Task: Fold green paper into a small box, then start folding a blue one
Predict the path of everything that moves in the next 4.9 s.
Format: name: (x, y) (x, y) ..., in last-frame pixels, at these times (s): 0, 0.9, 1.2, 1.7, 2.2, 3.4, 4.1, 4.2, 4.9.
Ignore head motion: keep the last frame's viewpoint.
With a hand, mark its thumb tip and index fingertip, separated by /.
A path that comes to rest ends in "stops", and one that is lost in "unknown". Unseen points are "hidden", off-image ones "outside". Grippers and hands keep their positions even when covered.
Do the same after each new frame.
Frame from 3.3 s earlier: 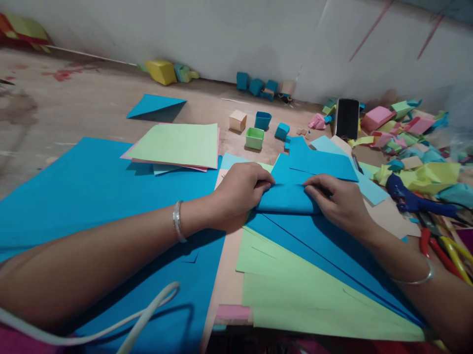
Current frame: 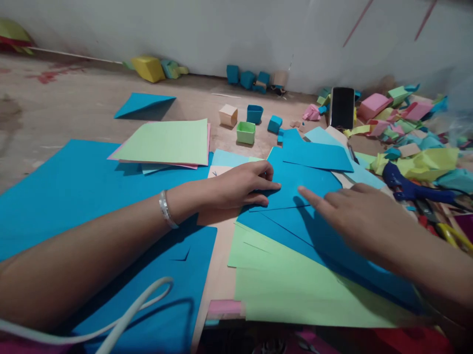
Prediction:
small folded blue paper: (284, 196) (278, 213) (285, 187) (284, 179) (287, 173) (281, 213) (282, 222) (279, 230) (261, 203)
left hand: (270, 202)/(280, 193) (271, 182)/(273, 164) (293, 224)/(276, 168) (265, 188)/(270, 166) (262, 168)/(261, 168) (286, 215)/(276, 209) (295, 212)/(281, 210) (291, 200)/(274, 208) (265, 156)/(268, 176)
right hand: (330, 211)/(306, 204) (307, 186)/(297, 186) (320, 174)/(315, 172) (307, 178)/(310, 162) (319, 173)/(318, 171) (298, 188)/(306, 192) (295, 192)/(304, 212) (291, 198)/(302, 219) (303, 181)/(307, 192)

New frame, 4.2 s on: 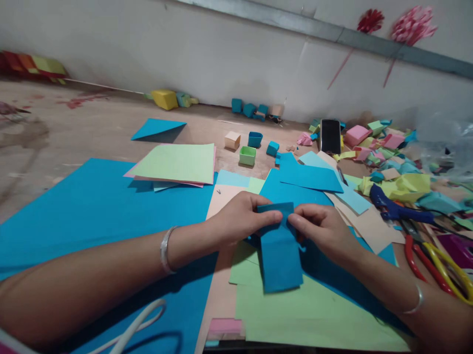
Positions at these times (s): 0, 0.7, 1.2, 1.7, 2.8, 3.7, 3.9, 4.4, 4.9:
small folded blue paper: (279, 246) (263, 220) (268, 240) (270, 221) (274, 208) stops
left hand: (289, 218)/(275, 225) (267, 179)/(269, 196) (274, 185)/(264, 213) (279, 213)/(274, 200) (260, 187)/(258, 183) (271, 227)/(266, 228) (271, 239)/(265, 244) (263, 237)/(272, 233) (263, 236)/(268, 234)
right hand: (289, 216)/(299, 235) (299, 201)/(304, 210) (291, 211)/(289, 206) (296, 208)/(294, 191) (291, 234)/(281, 235) (288, 218)/(296, 223) (287, 218)/(298, 223) stops

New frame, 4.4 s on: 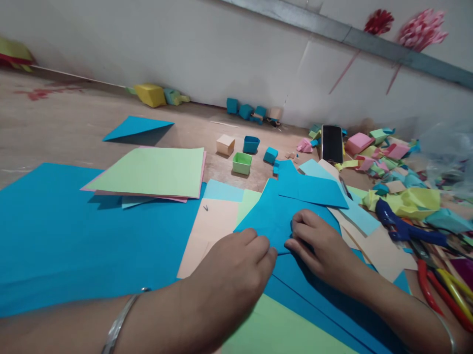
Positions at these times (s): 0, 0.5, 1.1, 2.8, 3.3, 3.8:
small folded blue paper: (276, 232) (275, 232) (276, 231) (283, 230) (285, 236) (287, 243)
right hand: (288, 241)/(301, 250) (288, 239)/(300, 249) (287, 238)/(299, 248) (319, 231)/(313, 224) (310, 243)/(290, 241) (296, 271)/(286, 270)

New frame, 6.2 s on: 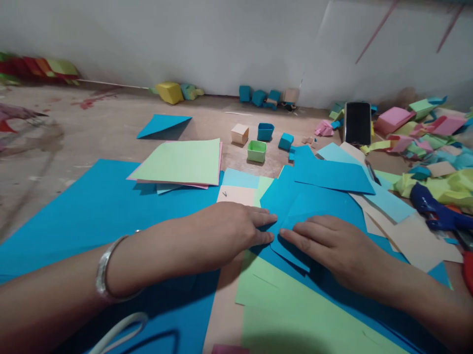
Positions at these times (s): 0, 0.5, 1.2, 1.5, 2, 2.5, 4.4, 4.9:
small folded blue paper: (297, 232) (294, 233) (294, 234) (294, 232) (292, 233) (293, 234) (288, 219) (285, 220)
right hand: (307, 246)/(284, 235) (301, 240)/(280, 228) (300, 240)/(279, 228) (297, 242)/(280, 228) (297, 242)/(279, 227) (297, 243)/(279, 227) (294, 229)/(305, 238) (294, 229)/(304, 238)

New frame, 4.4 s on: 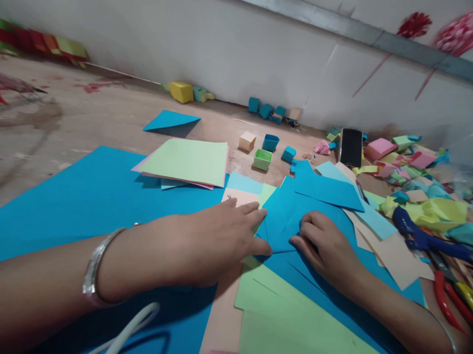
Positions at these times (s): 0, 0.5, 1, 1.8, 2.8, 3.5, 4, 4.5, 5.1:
small folded blue paper: (288, 227) (285, 228) (288, 225) (291, 227) (301, 228) (292, 222) (291, 230) stops
right hand: (294, 237)/(303, 247) (294, 237)/(302, 246) (294, 234)/(302, 245) (298, 244)/(299, 249) (333, 255)/(327, 260) (321, 247)/(305, 253) (297, 238)/(297, 238) (292, 239)/(297, 235) (289, 238)/(300, 240)

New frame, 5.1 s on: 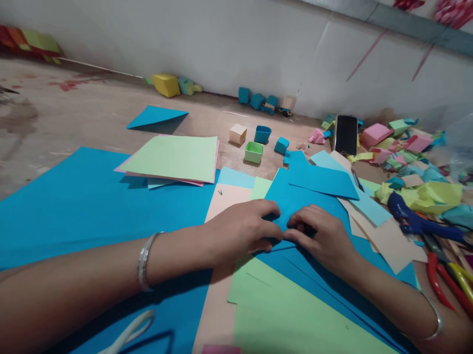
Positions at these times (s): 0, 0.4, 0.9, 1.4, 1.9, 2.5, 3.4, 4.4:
left hand: (271, 244)/(277, 242) (274, 247)/(279, 245) (277, 248)/(278, 244) (279, 249)/(278, 243) (278, 253)/(279, 244) (276, 254)/(279, 243) (266, 262)/(279, 244) (265, 218)/(273, 222)
right hand: (283, 231)/(293, 232) (283, 231)/(293, 232) (283, 231)/(293, 232) (284, 232)/(294, 233) (287, 239)/(298, 250) (303, 242)/(313, 243) (286, 259)/(265, 254) (318, 231)/(298, 223)

